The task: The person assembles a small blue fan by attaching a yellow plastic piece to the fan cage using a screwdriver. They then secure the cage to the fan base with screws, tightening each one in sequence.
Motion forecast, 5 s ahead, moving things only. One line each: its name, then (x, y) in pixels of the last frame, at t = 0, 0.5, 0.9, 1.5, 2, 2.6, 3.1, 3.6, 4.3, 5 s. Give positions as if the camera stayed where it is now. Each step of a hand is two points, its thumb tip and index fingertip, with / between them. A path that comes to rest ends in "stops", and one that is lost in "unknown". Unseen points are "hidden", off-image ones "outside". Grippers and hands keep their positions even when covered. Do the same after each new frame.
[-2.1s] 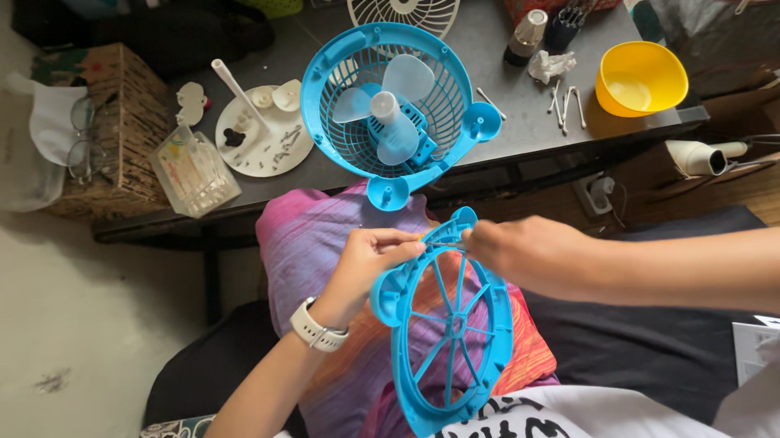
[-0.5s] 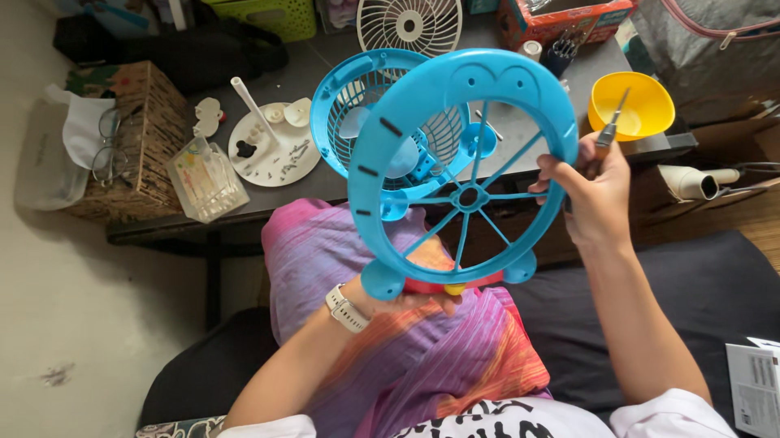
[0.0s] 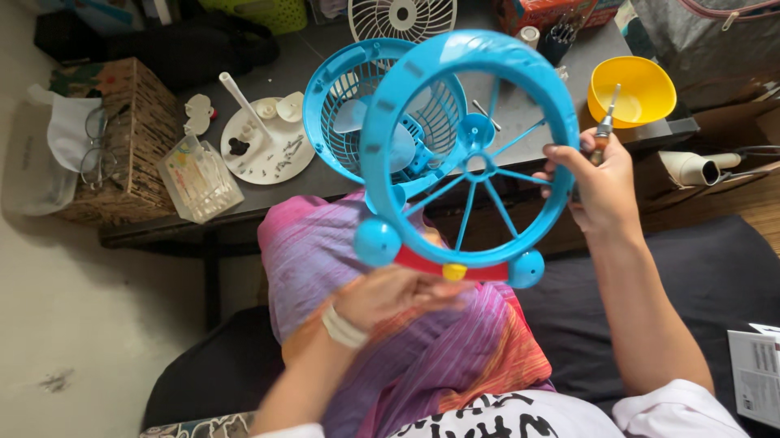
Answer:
blue spoked fan cover: (478, 164) (486, 146) (478, 156) (469, 173) (471, 197) (396, 322) (390, 325) (404, 257) (406, 276) (406, 283)
screwdriver with orange and black handle: (603, 131) (624, 147) (610, 159) (610, 157) (607, 152) (487, 231) (453, 206) (511, 198) (501, 169) (511, 188)
white cartoon eyes piece with red nose: (197, 114) (197, 114) (197, 114) (197, 114) (197, 114) (197, 114) (197, 114) (232, 126) (319, 156) (352, 234)
left hand: (422, 273)/(454, 277) (450, 259)/(403, 239) (432, 250)/(414, 233) (429, 279)/(429, 254) (407, 265)/(403, 250) (332, 282)/(335, 267) (249, 187)/(257, 198) (205, 84)/(213, 89) (294, 190)/(291, 155) (339, 237)/(346, 238)
right hand: (553, 150)/(586, 145) (567, 147)/(599, 154) (558, 158)/(590, 167) (552, 161)/(585, 165) (549, 174)/(587, 170) (457, 273)/(477, 246) (430, 250)/(437, 225) (474, 236)/(496, 217) (466, 204)/(490, 187) (465, 210)/(484, 180)

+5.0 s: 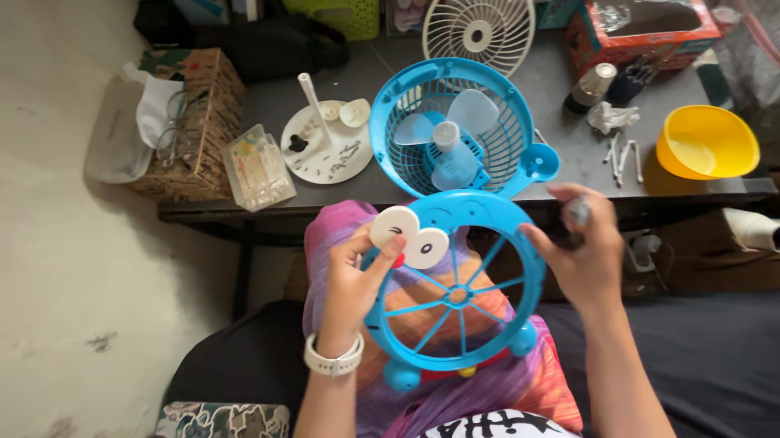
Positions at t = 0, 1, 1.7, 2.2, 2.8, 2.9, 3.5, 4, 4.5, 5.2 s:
blue spoked fan cover: (458, 296) (455, 317) (467, 317) (483, 307) (469, 253) (466, 254) (474, 229) (465, 217) (589, 277) (595, 219)
screwdriver with orange and black handle: (576, 217) (582, 310) (620, 320) (639, 279) (625, 225) (620, 224) (615, 215) (576, 194) (725, 227) (476, 284)
white cartoon eyes piece with red nose: (408, 240) (487, 294) (502, 318) (511, 323) (483, 247) (485, 246) (484, 253) (477, 234) (579, 260) (515, 232)
left hand: (403, 241)/(407, 243) (415, 290)/(403, 244) (472, 337)/(437, 303) (494, 334)/(451, 299) (455, 256)/(434, 208) (464, 253)/(443, 205) (462, 251)/(436, 209) (455, 223)/(425, 207) (577, 223)/(562, 182) (505, 217)/(519, 210)
right hand: (523, 231)/(549, 204) (512, 290)/(556, 305) (534, 312)/(585, 318) (551, 305)/(604, 295) (539, 243)/(577, 242) (536, 240)/(577, 241) (540, 240)/(591, 240) (517, 231)/(560, 208) (636, 276)/(680, 255) (498, 279)/(504, 276)

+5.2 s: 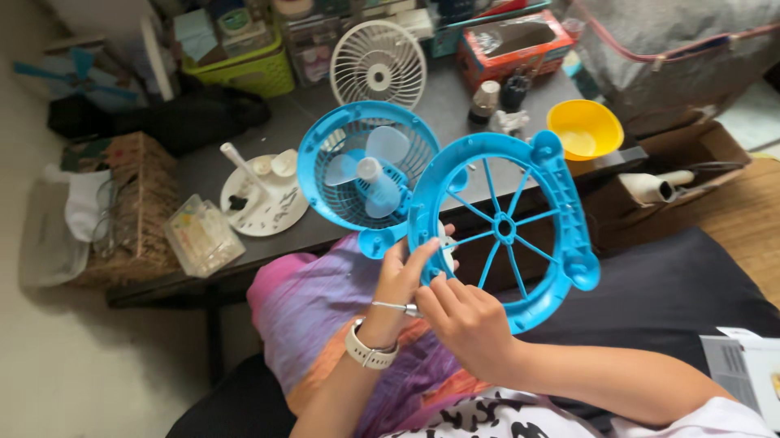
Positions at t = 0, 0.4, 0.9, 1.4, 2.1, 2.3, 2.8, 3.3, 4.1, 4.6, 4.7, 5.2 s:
blue spoked fan cover: (503, 227) (453, 266) (420, 314) (381, 357) (363, 358) (361, 357) (359, 352) (373, 352) (381, 352) stops
screwdriver with orange and black handle: (412, 309) (443, 202) (404, 187) (389, 232) (246, 224) (245, 223) (250, 230) (347, 230) (375, 249) (375, 256) (376, 257) (377, 279)
white cartoon eyes piece with red nose: (446, 249) (401, 258) (385, 269) (353, 304) (326, 313) (325, 311) (324, 308) (342, 302) (355, 299) stops
left hand: (430, 241)/(442, 231) (386, 246)/(406, 247) (378, 249)/(383, 264) (321, 289)/(346, 297) (288, 300)/(319, 312) (286, 299)/(317, 306) (286, 296)/(318, 303) (313, 282)/(337, 302) (328, 279)/(348, 300) (331, 279)/(352, 299) (334, 279)/(354, 301) (330, 276)/(353, 295)
right hand: (431, 299)/(433, 297) (420, 239)/(422, 195) (406, 232)/(417, 208) (384, 270)/(397, 253) (267, 227)/(263, 224) (268, 225)/(265, 223) (264, 224)/(266, 222) (345, 264)/(339, 258) (366, 274)/(358, 264) (370, 274)/(372, 262) (372, 275)/(373, 263) (380, 285)/(367, 265)

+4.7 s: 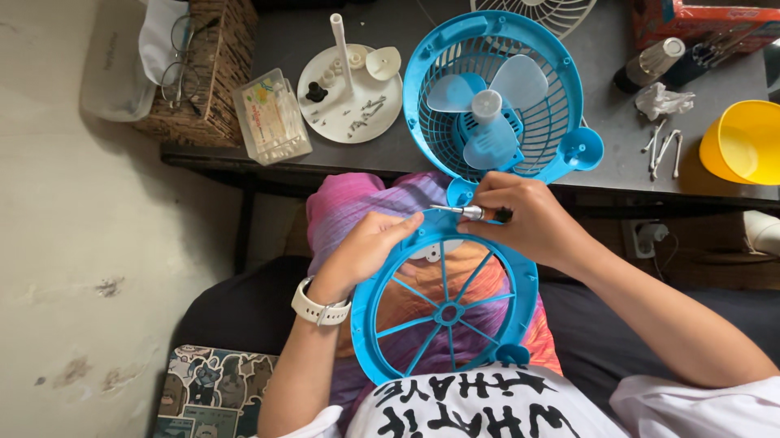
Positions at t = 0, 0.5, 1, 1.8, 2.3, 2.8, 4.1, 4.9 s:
blue spoked fan cover: (448, 313) (445, 311) (462, 307) (470, 308) (470, 309) (469, 312) (465, 311) (467, 321)
screwdriver with orange and black handle: (475, 212) (464, 235) (585, 217) (538, 237) (520, 241) (530, 244) (561, 227) (520, 191)
white cartoon eyes piece with red nose: (435, 249) (429, 248) (438, 246) (451, 250) (454, 250) (455, 251) (448, 253) (475, 272)
small metal screw: hidden (446, 228) (469, 216) (488, 219) (488, 222) (487, 225) (477, 224) (480, 239)
left hand: (417, 218)/(426, 247) (411, 213)/(425, 239) (425, 217)/(441, 207) (446, 218)/(459, 218) (454, 219)/(460, 230) (453, 222)/(460, 233) (442, 220)/(448, 238) (464, 236)/(467, 218)
right hand: (464, 231)/(469, 217) (464, 242)/(459, 216) (601, 245)/(602, 216) (559, 276)/(547, 236) (570, 279)/(538, 234) (556, 273)/(565, 258) (581, 257)/(606, 250) (501, 245)/(535, 224)

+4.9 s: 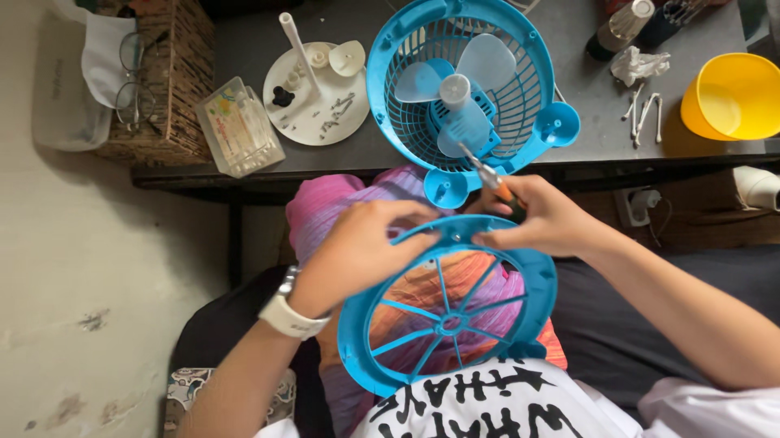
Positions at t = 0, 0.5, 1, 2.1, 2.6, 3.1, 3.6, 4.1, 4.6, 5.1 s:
blue spoked fan cover: (451, 324) (462, 324) (460, 329) (443, 296) (450, 293) (452, 296) (453, 299) (456, 299) (456, 299) (452, 304)
screwdriver with orange and black handle: (494, 183) (537, 312) (528, 363) (487, 229) (486, 217) (501, 218) (502, 218) (497, 216) (499, 222) (492, 225)
white cartoon eyes piece with red nose: (452, 273) (473, 289) (463, 313) hidden hidden hidden hidden hidden hidden hidden
small metal screw: (457, 237) hidden hidden (435, 215) (444, 206) (450, 209) stops
left hand: (439, 237)/(440, 218) (440, 312)/(459, 281) (438, 329)/(455, 296) (428, 218)/(423, 219) (434, 207)/(431, 207) (437, 209)/(432, 211) (439, 214)/(435, 223) (441, 210)/(434, 214) (441, 210)/(432, 213) (436, 215)/(428, 220)
right hand: (480, 240)/(513, 215) (496, 317)/(525, 301) (490, 341)/(513, 326) (519, 258)/(499, 222) (522, 236)/(493, 201) (520, 242)/(533, 224) (523, 237)/(522, 207) (536, 230)/(517, 205) (534, 231)/(523, 204) (529, 242)/(511, 219)

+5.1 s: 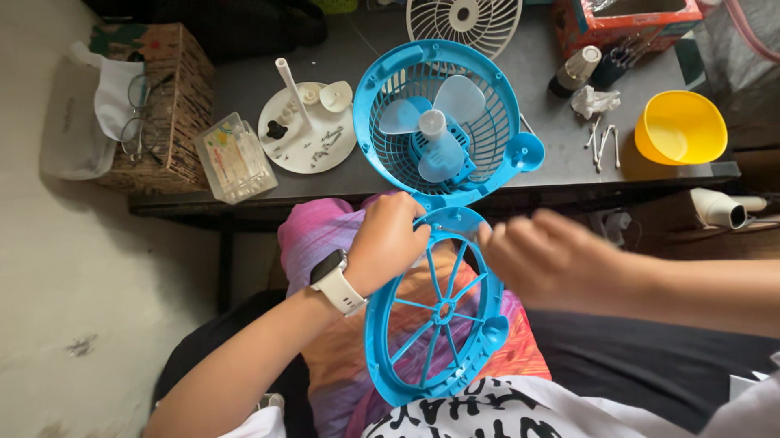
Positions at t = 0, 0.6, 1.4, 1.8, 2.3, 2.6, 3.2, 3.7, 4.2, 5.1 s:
right hand: (511, 248)/(493, 228) (518, 246)/(497, 219) (501, 243)/(495, 223) (517, 244)/(494, 223) (488, 242)/(498, 233) (511, 246)/(497, 230) (514, 259)/(505, 239) (489, 250)/(499, 234) (503, 250)/(493, 228) (488, 254)/(483, 228)

